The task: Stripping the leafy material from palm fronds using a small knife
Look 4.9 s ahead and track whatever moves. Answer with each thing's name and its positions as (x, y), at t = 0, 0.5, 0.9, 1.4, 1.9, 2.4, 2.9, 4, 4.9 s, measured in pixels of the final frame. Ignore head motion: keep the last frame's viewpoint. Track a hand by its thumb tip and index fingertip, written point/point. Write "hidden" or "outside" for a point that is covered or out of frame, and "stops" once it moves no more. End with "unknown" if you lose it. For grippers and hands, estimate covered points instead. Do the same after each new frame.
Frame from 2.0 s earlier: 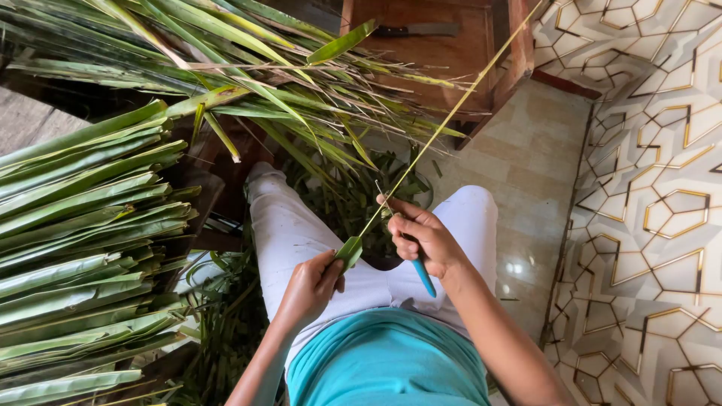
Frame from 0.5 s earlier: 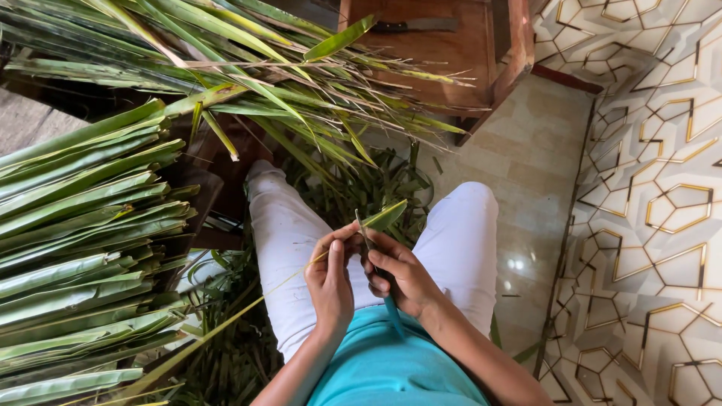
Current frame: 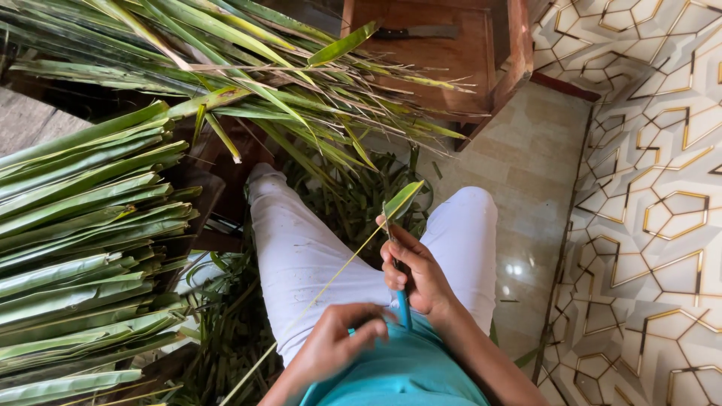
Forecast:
small blue-handled knife: (398, 274) (391, 277) (387, 262) (389, 264) (392, 235) (389, 254) (404, 232) (417, 222) (390, 269)
palm leaflet midrib with green tip: (342, 268) (367, 240) (361, 248) (348, 254) (349, 255) (351, 238) (360, 246) (353, 251) (357, 244)
left hand: (386, 327)/(396, 324) (368, 249)/(369, 243) (359, 257)/(363, 251) (343, 264)/(350, 261) (344, 267)/(350, 265) (345, 246)/(354, 246) (357, 251)/(363, 255) (352, 260)/(356, 258) (355, 255)/(357, 250)
right hand: (394, 246)/(380, 220) (383, 254)/(375, 232) (378, 249)/(380, 223) (369, 250)/(380, 197) (381, 218)/(376, 191) (374, 235)/(376, 207) (385, 205)/(384, 207) (408, 201)/(402, 180) (375, 244)/(365, 219)

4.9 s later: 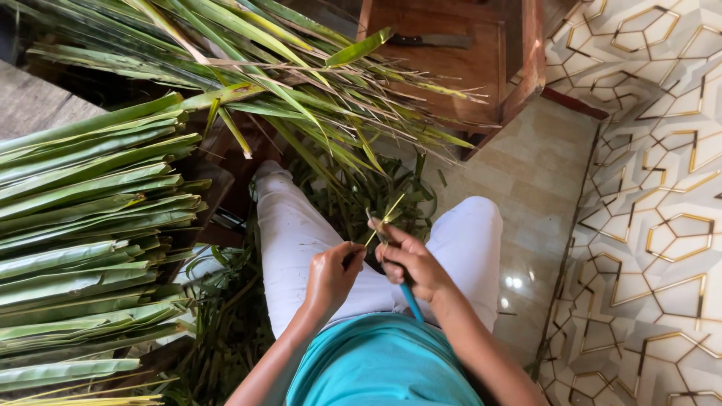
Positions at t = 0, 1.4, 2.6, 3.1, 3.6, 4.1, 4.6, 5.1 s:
small blue-handled knife: (396, 272) (415, 238) (416, 243) (411, 254) (397, 247) (396, 253) (400, 256) (394, 258)
palm leaflet midrib with green tip: (364, 246) (246, 317) hidden hidden hidden hidden hidden hidden
long green palm leaflet: (359, 48) (359, 48) (359, 48) (373, 43) (393, 84) (398, 108) (381, 109) (418, 112)
left hand: (362, 257)/(364, 252) (239, 323)/(248, 316) (347, 100)/(342, 79) (336, 71)/(339, 64) (344, 171)/(331, 153) (376, 234)/(379, 229) (375, 245)/(367, 234) (374, 236)/(374, 239)
right hand: (383, 247)/(373, 221) (406, 218)/(393, 200) (409, 221)/(399, 202) (405, 230)/(396, 214) (389, 224)/(380, 207) (384, 234)/(385, 207) (387, 237)/(381, 213) (383, 246)/(379, 220)

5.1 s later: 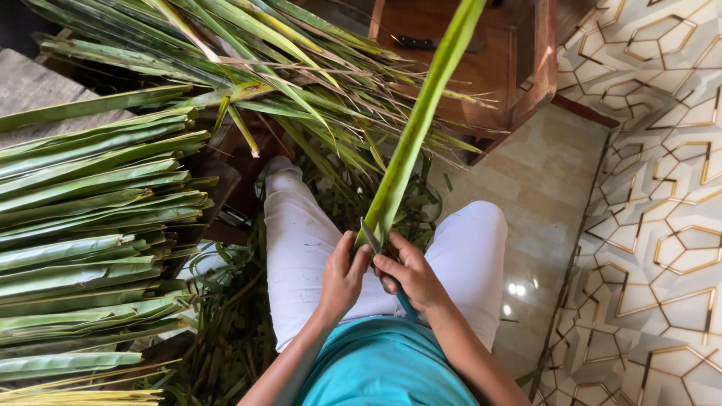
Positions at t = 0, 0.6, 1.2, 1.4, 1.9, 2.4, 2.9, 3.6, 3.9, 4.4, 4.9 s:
small blue-handled knife: (388, 271) (400, 268) (397, 274) (399, 265) (391, 264) (395, 241) (392, 230) (384, 238) (382, 242) (379, 256) (378, 255)
long green palm leaflet: (417, 124) (391, 112) (422, 118) (419, 125) (399, 162) (391, 181) (374, 201) (359, 225) (353, 235) stops
left hand: (368, 247)/(368, 251) (366, 243)/(364, 250) (375, 253)/(374, 265) (370, 264)/(367, 274) (368, 249)/(371, 256) (361, 270)/(367, 257) (349, 275)/(354, 261) (348, 269)/(350, 247) (349, 259)/(355, 238) (355, 247)/(359, 237) (355, 255)/(358, 240)
right hand: (377, 258)/(375, 231) (392, 258)/(426, 215) (388, 249)/(381, 227) (393, 235)/(387, 218) (385, 233)/(379, 231) (394, 209)/(392, 192) (390, 197)/(388, 182) (380, 211)/(381, 200) (378, 211)/(378, 198) (372, 222)/(366, 220) (370, 223)/(372, 209)

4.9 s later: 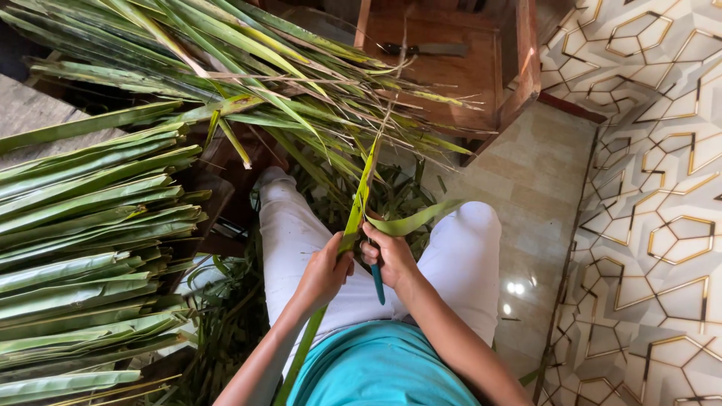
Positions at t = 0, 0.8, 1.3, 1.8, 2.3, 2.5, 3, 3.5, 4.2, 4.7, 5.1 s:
small blue-handled knife: (373, 256) (381, 244) (376, 248) (382, 249) (378, 259) (381, 257) (391, 247) (382, 257) (396, 249) (376, 276) (391, 256)
long green palm leaflet: (346, 242) (343, 264) (342, 261) (336, 263) (340, 255) (350, 241) (343, 267) (344, 252) (344, 267) (336, 251) (336, 267)
left hand: (350, 257)/(353, 242) (346, 277)/(351, 267) (349, 270)/(349, 271) (339, 273)/(346, 262) (357, 255)/(363, 235) (352, 246)/(362, 230) (334, 277)/(341, 246) (334, 265)/(338, 232) (331, 282)/(344, 254) (334, 261)/(346, 258) (335, 277)/(350, 279)
right hand: (363, 224)/(365, 210) (378, 214)/(379, 202) (372, 215)/(371, 207) (381, 215)/(372, 202) (369, 231)/(368, 209) (372, 231)/(371, 212) (384, 222)/(380, 202) (374, 235)/(367, 219) (388, 222)/(381, 200) (363, 247)/(355, 225) (383, 228)/(376, 206)

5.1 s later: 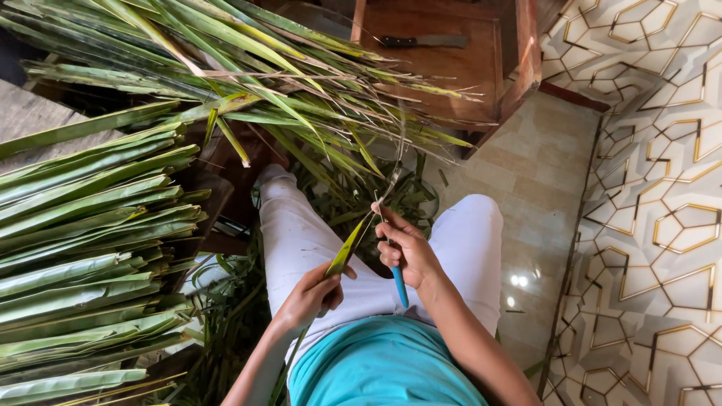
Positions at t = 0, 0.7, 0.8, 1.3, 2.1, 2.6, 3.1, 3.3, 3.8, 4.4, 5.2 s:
small blue-handled knife: (391, 254) (387, 265) (382, 269) (390, 260) (402, 241) (408, 241) (399, 259) (419, 236) (390, 274) (418, 245) (430, 243)
long green palm leaflet: (336, 266) (344, 258) (344, 257) (348, 258) (334, 286) (324, 273) (325, 268) (316, 277) (331, 264) (319, 274) (319, 271)
left hand: (335, 276)/(351, 278) (336, 275)/(337, 263) (332, 273)/(339, 255) (352, 263)/(356, 240) (331, 298)/(348, 274) (330, 273)/(344, 267) (344, 259)/(356, 265) (335, 269)/(348, 274) (350, 256)/(360, 263) (335, 268)/(348, 276) (335, 265)/(349, 271)
right hand: (383, 226)/(376, 204) (377, 238)/(364, 218) (372, 246)/(360, 223) (382, 237)/(374, 213) (397, 215)/(391, 194) (404, 217)/(396, 196) (390, 236)/(382, 211) (415, 210)/(412, 184) (380, 250)/(371, 224) (412, 219)/(406, 192) (423, 211)/(418, 183)

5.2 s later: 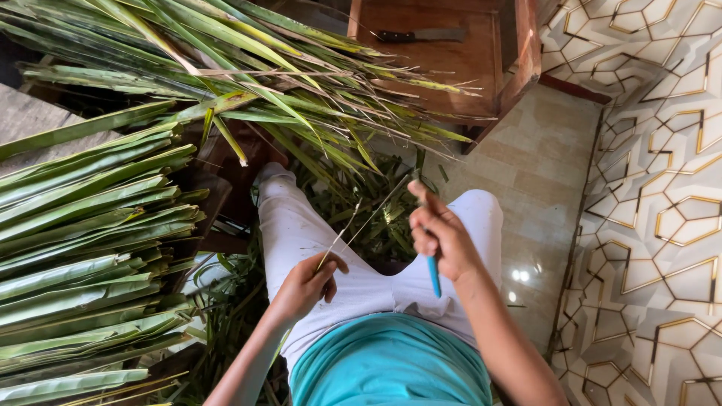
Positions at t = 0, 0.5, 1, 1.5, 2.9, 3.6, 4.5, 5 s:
small blue-handled knife: (429, 241) (410, 252) (385, 280) (406, 252) (380, 272) (381, 267) (407, 245) (415, 236)
long green palm leaflet: (318, 271) (337, 278) (336, 259) (335, 262) (357, 243) (353, 241) (337, 261) (339, 260)
left hand: (334, 264)/(348, 270) (334, 277)/(340, 261) (346, 256)/(354, 258) (334, 270)/(344, 263) (347, 255)/(353, 245) (342, 255)/(350, 243) (333, 272)/(338, 265) (339, 266)/(345, 277)
right hand: (421, 210)/(416, 181) (401, 228)/(388, 204) (374, 258)/(365, 232) (399, 223)/(389, 198) (366, 247)/(365, 250) (368, 244)/(363, 220) (397, 217)/(383, 200) (407, 210)/(395, 192)

